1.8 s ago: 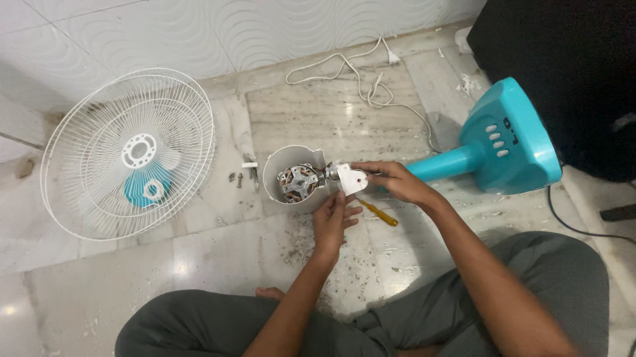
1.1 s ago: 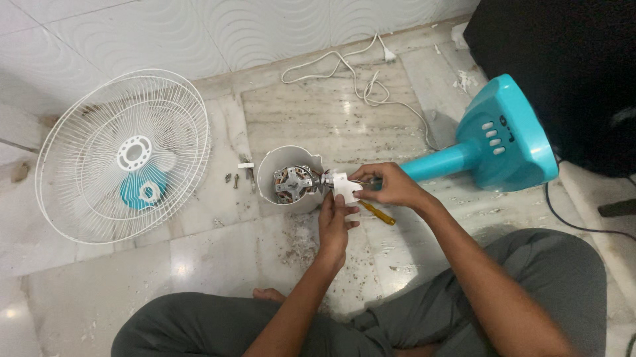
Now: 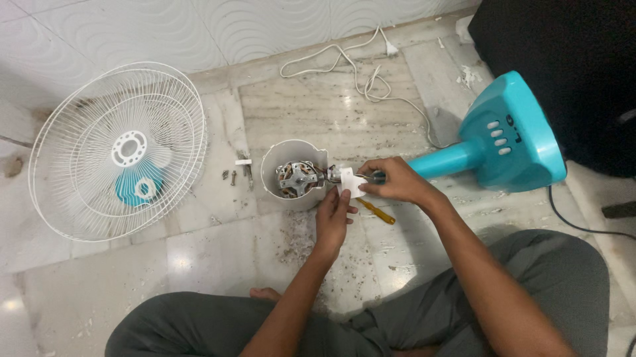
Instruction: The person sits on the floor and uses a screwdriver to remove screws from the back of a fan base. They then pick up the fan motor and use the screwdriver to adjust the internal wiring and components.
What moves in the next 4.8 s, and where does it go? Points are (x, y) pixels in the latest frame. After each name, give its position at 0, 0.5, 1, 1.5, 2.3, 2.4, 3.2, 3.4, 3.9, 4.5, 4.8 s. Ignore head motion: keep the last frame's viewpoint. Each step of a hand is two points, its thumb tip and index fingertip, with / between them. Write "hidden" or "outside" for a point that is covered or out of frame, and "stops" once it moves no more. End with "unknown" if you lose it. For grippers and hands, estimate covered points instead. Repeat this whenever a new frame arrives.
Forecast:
right hand: (363, 190)/(361, 175) (360, 157)/(364, 155) (251, 231)/(240, 221) (245, 212)/(247, 213) (394, 170)/(391, 157) (397, 167)/(394, 155) (370, 185)/(364, 174) (371, 179)/(367, 169) (365, 174)/(364, 165) (360, 174)/(358, 157) (360, 174)/(357, 152)

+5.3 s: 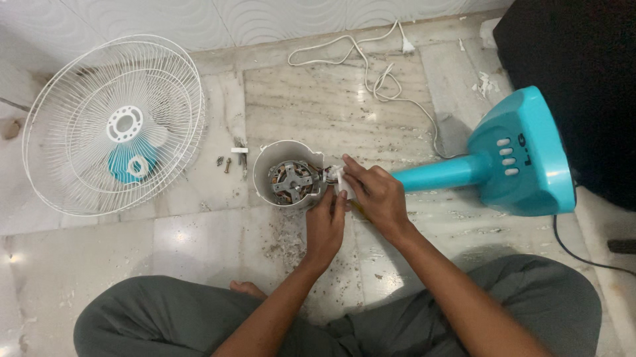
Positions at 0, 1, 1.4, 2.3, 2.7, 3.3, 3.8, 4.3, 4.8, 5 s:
yellow-handled screwdriver: (358, 210) (367, 217) (376, 214) (371, 187) (371, 186) (367, 185) (370, 183) stops
right hand: (345, 179)/(344, 154) (365, 230)/(374, 222) (385, 225)/(390, 219) (374, 197)/(376, 183) (374, 198)/(376, 184) (361, 193)/(374, 180) (359, 185)/(371, 183) (359, 183)/(377, 185) (359, 187)/(369, 178) (357, 181)/(375, 183)

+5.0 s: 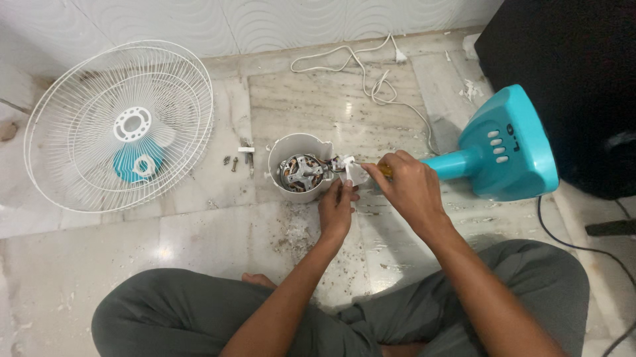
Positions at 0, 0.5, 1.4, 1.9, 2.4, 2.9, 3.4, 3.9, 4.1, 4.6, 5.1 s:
yellow-handled screwdriver: (380, 169) (382, 168) (379, 165) (381, 168) (379, 170) (379, 170) (373, 174) (385, 169) (375, 176) (361, 188) (367, 180)
white plastic neck bracket: (354, 172) (354, 171) (353, 170) (354, 171) (352, 170) (347, 166) (347, 166) (348, 169) (346, 177) (342, 186) (346, 190)
left hand: (349, 182)/(349, 178) (349, 182)/(347, 178) (348, 182)/(348, 178) (348, 182)/(349, 177) (348, 181)/(348, 178) (358, 189)/(355, 198) (350, 172)/(340, 137) (323, 184)/(334, 158) (319, 191)/(341, 164) (319, 190)/(348, 159) (347, 204)/(335, 202)
right hand: (367, 168)/(383, 170) (368, 165)/(388, 170) (368, 164)/(388, 153) (370, 166)/(389, 169) (370, 172)/(387, 170) (373, 169)/(390, 173) (371, 179)/(386, 179) (388, 174)/(383, 178) (366, 186)/(373, 172) (344, 196)/(351, 180) (349, 192)/(349, 185)

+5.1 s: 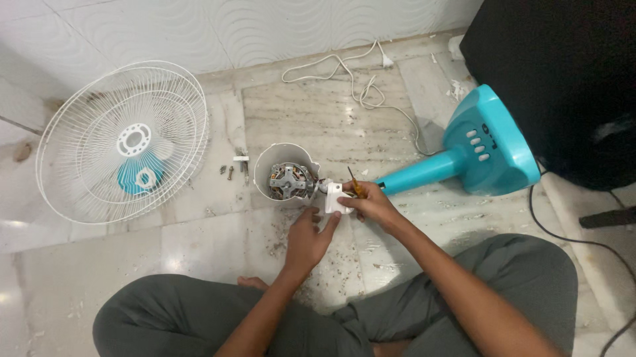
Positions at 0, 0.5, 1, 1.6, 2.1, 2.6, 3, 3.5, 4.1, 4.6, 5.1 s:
yellow-handled screwdriver: (357, 187) (353, 203) (347, 210) (375, 185) (369, 186) (368, 186) (372, 184) (372, 185) (364, 190) (361, 192) (364, 185)
left hand: (336, 213)/(325, 211) (331, 193)/(335, 187) stops
right hand: (339, 201)/(340, 193) (343, 196)/(341, 186) (348, 198)/(342, 189) (357, 191)/(357, 190) (352, 187)/(352, 184) (351, 187)/(350, 185) (352, 183)/(354, 180) (351, 185)/(352, 179) (346, 188)/(344, 183) stops

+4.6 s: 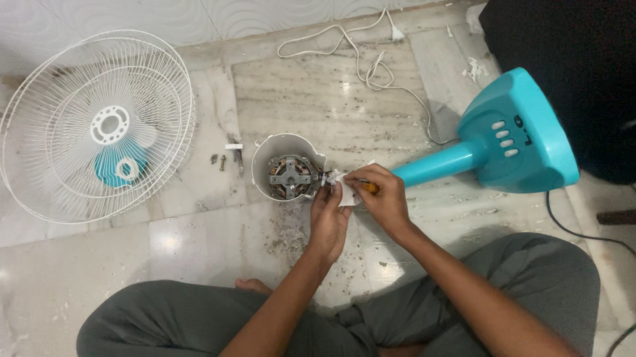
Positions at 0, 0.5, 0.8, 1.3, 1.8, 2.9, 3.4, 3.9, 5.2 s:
right hand: (352, 185)/(347, 177) (348, 183)/(348, 172) (348, 181)/(348, 171) (376, 199)/(383, 189) (373, 204)/(378, 198) (370, 206)/(376, 196) (364, 200)/(373, 198) (362, 201)/(368, 196) (364, 201)/(367, 192)

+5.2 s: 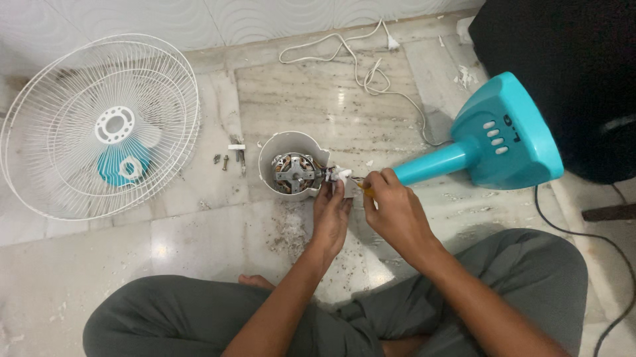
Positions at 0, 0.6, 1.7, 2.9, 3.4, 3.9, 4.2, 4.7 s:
yellow-handled screwdriver: (367, 187) (365, 183) (370, 188) (367, 181) (374, 171) (380, 173) (389, 175) (389, 179)
white plastic neck bracket: (346, 183) (346, 184) (347, 185) (349, 185) (347, 184) (359, 188) stops
left hand: (339, 182)/(340, 173) (338, 181)/(339, 175) (339, 182)/(339, 176) (339, 182)/(340, 177) (340, 182)/(342, 177) (355, 187)/(357, 181) (368, 194)/(362, 180) (371, 202)/(357, 181)
right hand: (366, 195)/(369, 187) (363, 190)/(369, 186) (361, 192)/(371, 175) (364, 188)/(376, 192) (359, 182)/(369, 174) (364, 181)/(361, 174) (373, 190)/(369, 182) (374, 190)/(367, 180)

